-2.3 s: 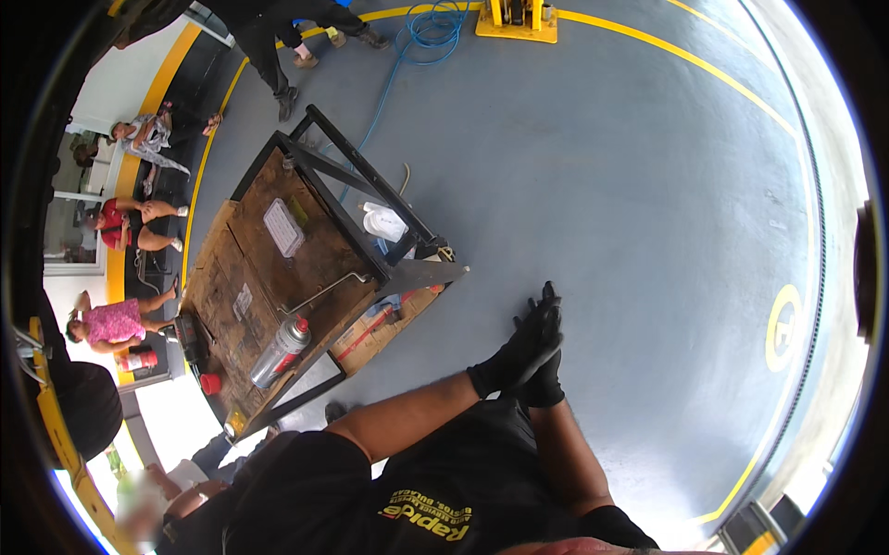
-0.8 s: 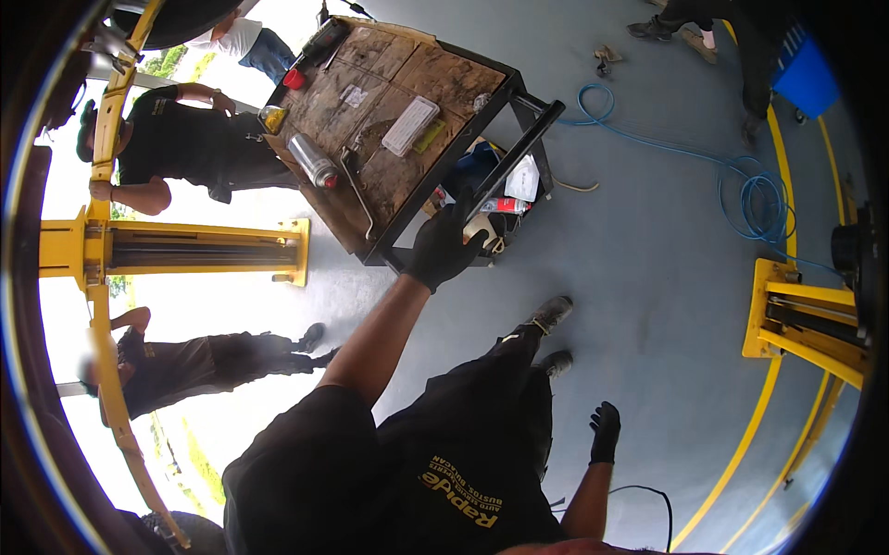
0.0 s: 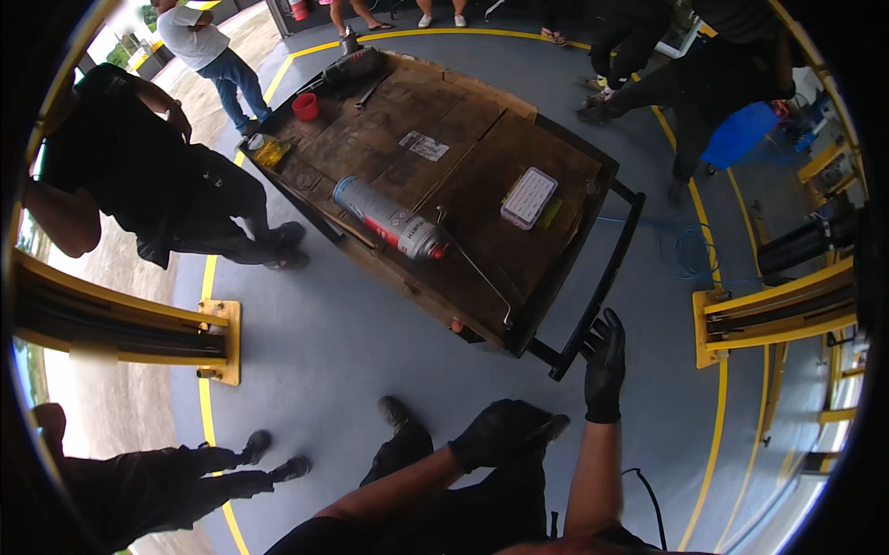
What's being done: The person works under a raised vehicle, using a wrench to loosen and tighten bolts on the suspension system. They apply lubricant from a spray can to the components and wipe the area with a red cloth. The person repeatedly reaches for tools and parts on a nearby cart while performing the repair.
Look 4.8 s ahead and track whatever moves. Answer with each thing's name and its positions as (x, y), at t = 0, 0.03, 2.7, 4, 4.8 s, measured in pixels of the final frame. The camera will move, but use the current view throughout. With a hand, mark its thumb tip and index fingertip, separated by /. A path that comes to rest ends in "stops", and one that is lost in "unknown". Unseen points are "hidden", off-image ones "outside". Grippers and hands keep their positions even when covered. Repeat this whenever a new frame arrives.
black tool cart with cardboard-covered top: (438, 180) (438, 180) (438, 180) (438, 180) (435, 151)
left hand: (553, 427)/(559, 399) (524, 445)/(531, 419) unknown
right hand: (607, 338)/(605, 320) (605, 330)/(607, 311) (390, 465)/(411, 456) (428, 395)/(474, 374) (558, 294)/(560, 309)

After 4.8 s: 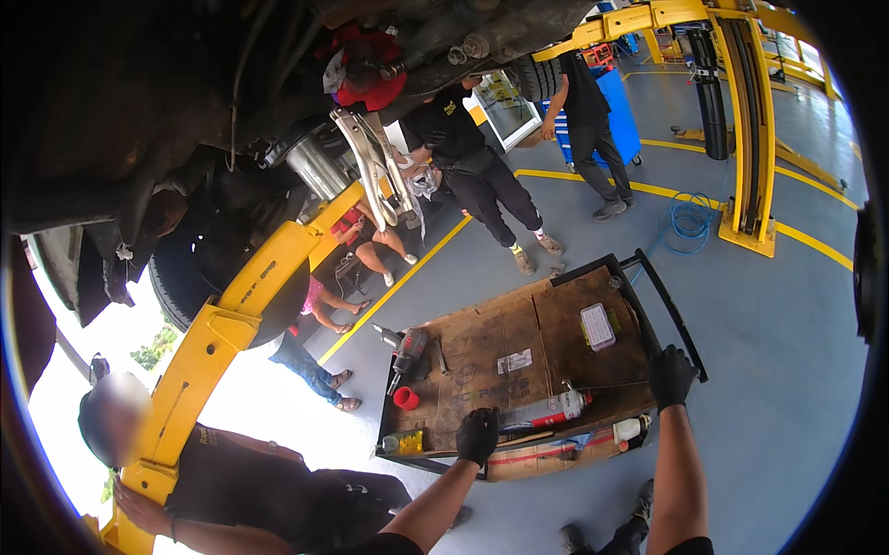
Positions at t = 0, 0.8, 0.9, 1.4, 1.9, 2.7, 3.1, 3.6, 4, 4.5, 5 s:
silver locking pliers: (372, 164) (372, 164) (372, 164) (372, 164) (372, 164) (372, 164) (372, 164) (372, 164) (372, 164) (372, 164) (364, 145)
left hand: (496, 409)/(493, 415) (496, 410)/(493, 418) (496, 410)/(493, 418) (497, 411)/(493, 419) (498, 412)/(494, 419) (499, 409)/(495, 418) (497, 416)/(494, 423) (499, 421)/(493, 427) (509, 415)/(503, 421) (429, 269)/(420, 249) (415, 162)/(400, 148)
right hand: (658, 353)/(668, 358) (652, 370)/(666, 355) (651, 371)/(666, 354) (653, 370)/(665, 358) (652, 370)/(665, 358) (654, 363)/(665, 360) (651, 366)/(663, 358) (651, 361)/(661, 356) (662, 358)/(671, 351) (531, 254)/(531, 231) (412, 171)/(406, 149)

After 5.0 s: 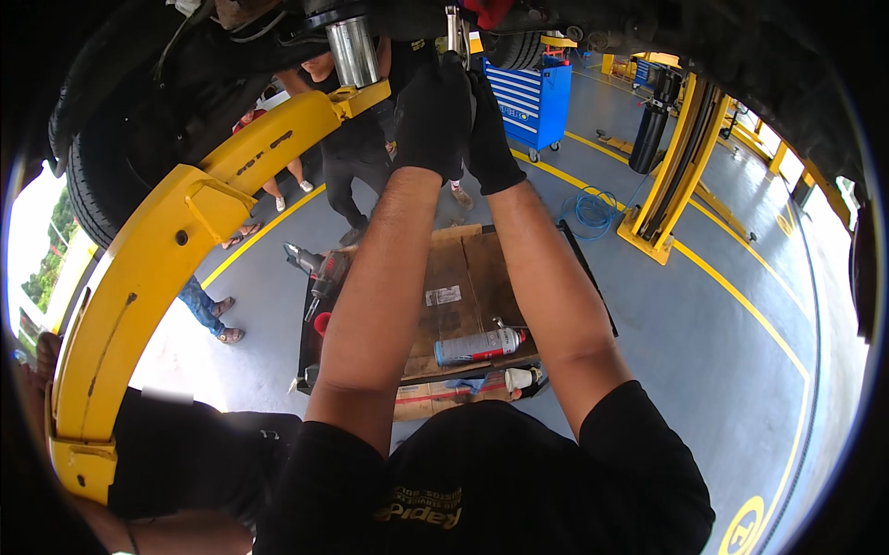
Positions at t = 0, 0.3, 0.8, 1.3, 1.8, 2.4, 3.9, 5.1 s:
silver locking pliers: (456, 49) (458, 47) (409, 212) (395, 332) hidden hidden (404, 334) (404, 334)
red and black cloth: (486, 11) (486, 11) (486, 11) (486, 11) (486, 11) (486, 11) (661, 281) (430, 10)
left hand: (456, 83)/(445, 65) (444, 84)/(445, 69) (404, 258)/(403, 263) (391, 348)/(375, 348) (491, 313)/(482, 303) (573, 311)/(571, 292) (598, 344)/(594, 312) (448, 385)/(443, 370)
right hand: (450, 89)/(447, 67) (462, 80)/(455, 77) (478, 160)/(462, 157) (487, 340)/(487, 335) (567, 427)/(567, 425) (572, 384)/(571, 386) (654, 292)/(650, 271) (498, 24)/(490, 7)

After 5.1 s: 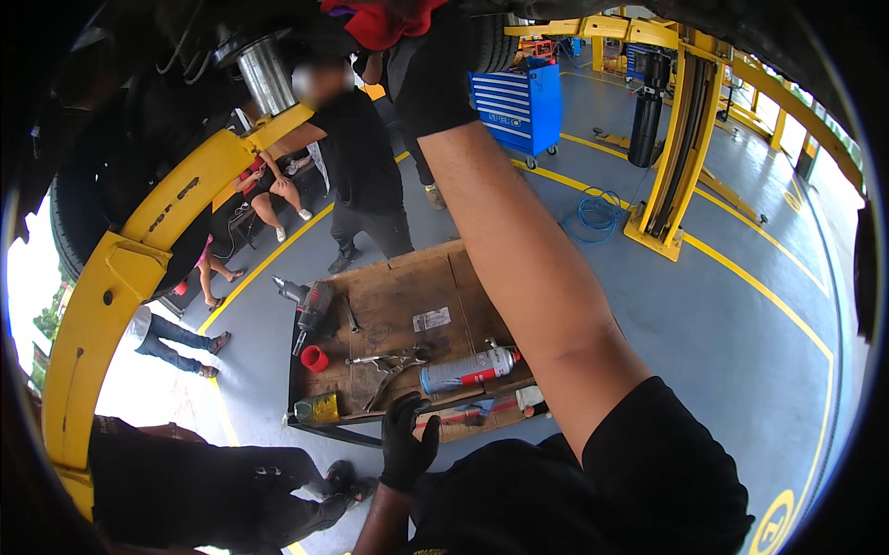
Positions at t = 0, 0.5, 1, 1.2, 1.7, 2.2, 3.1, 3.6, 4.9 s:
red and black cloth: (386, 19) (409, 21) (435, 23) (432, 62) (397, 70) (344, 52) (382, 32) (395, 13) (314, 49)
left hand: (433, 419)/(425, 404) (439, 410)/(427, 388) (414, 418)/(406, 401) (408, 421)/(400, 405) (414, 399)/(406, 378) (411, 395)/(405, 373) (382, 27)/(380, 10) (399, 6)/outside outside
right hand: (424, 11)/outside outside outside (463, 19)/(429, 13) (428, 30)/(405, 20) (327, 44)/(327, 23) (530, 337)/(540, 306) (536, 358)/(543, 340) (537, 364)/(540, 358)

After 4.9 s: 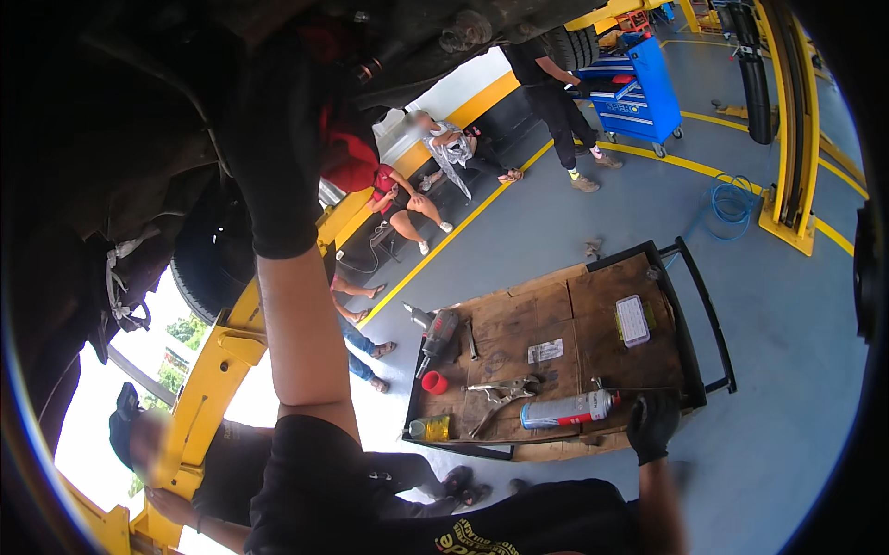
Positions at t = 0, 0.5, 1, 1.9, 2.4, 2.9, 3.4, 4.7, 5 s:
red and black cloth: (340, 139) (415, 122) (307, 167) (327, 172) (416, 125) (444, 117) (487, 111) (569, 264) (614, 340)
left hand: (305, 99)/(308, 63) (383, 79)/(376, 51) (274, 128)/(267, 106) (285, 121)/(277, 104) (373, 82)/(354, 52) (396, 121)/(384, 99) (416, 75)/(399, 69) (562, 258)/(564, 213) (592, 398)/(593, 344)
right hand: (640, 403)/(644, 397) (642, 402)/(647, 394) (637, 404)/(642, 395) (641, 405)/(645, 396) (643, 405)/(648, 397) (642, 403)/(647, 397) (643, 400)/(647, 396) (639, 388)/(647, 380) (611, 346)/(608, 321)

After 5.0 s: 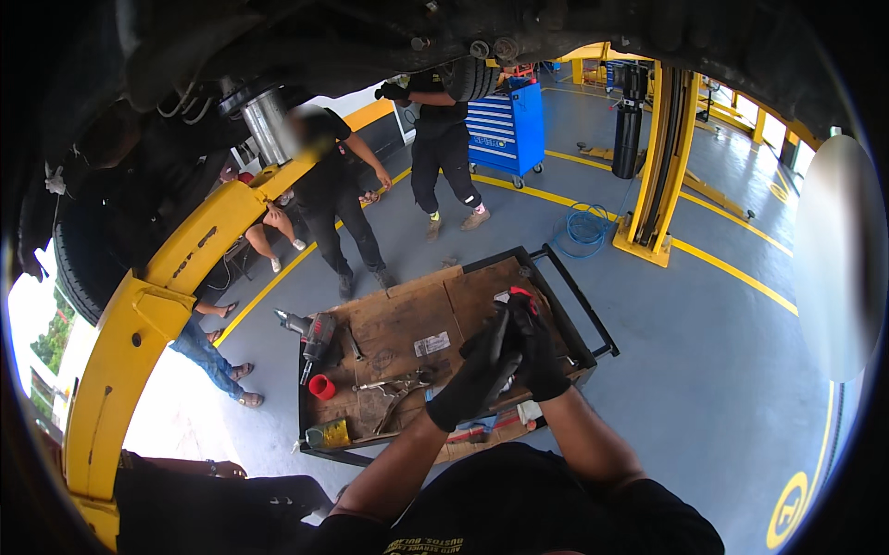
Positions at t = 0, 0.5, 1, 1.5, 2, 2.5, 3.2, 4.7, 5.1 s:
red and black cloth: (517, 308) (392, 41) (564, 5) (413, 25) (421, 29) (454, 62) (478, 72) (421, 293) (380, 74)
left hand: (510, 355)/(504, 309) (447, 386)/(435, 364) (418, 410)/(400, 396) (404, 398)/(393, 385) (404, 396)/(397, 390) (404, 396)/(399, 391) (404, 398)/(402, 397) (384, 277)/(395, 264) (349, 79)/(339, 35)
right hand: (512, 316)/(505, 298) (409, 59)/(414, 9) (528, 24)/outside (433, 57)/(415, 25) (427, 38)/(430, 22) (459, 70)/(467, 47) (466, 85)/(475, 57) (511, 377)/(520, 349) (527, 378)/(534, 361)

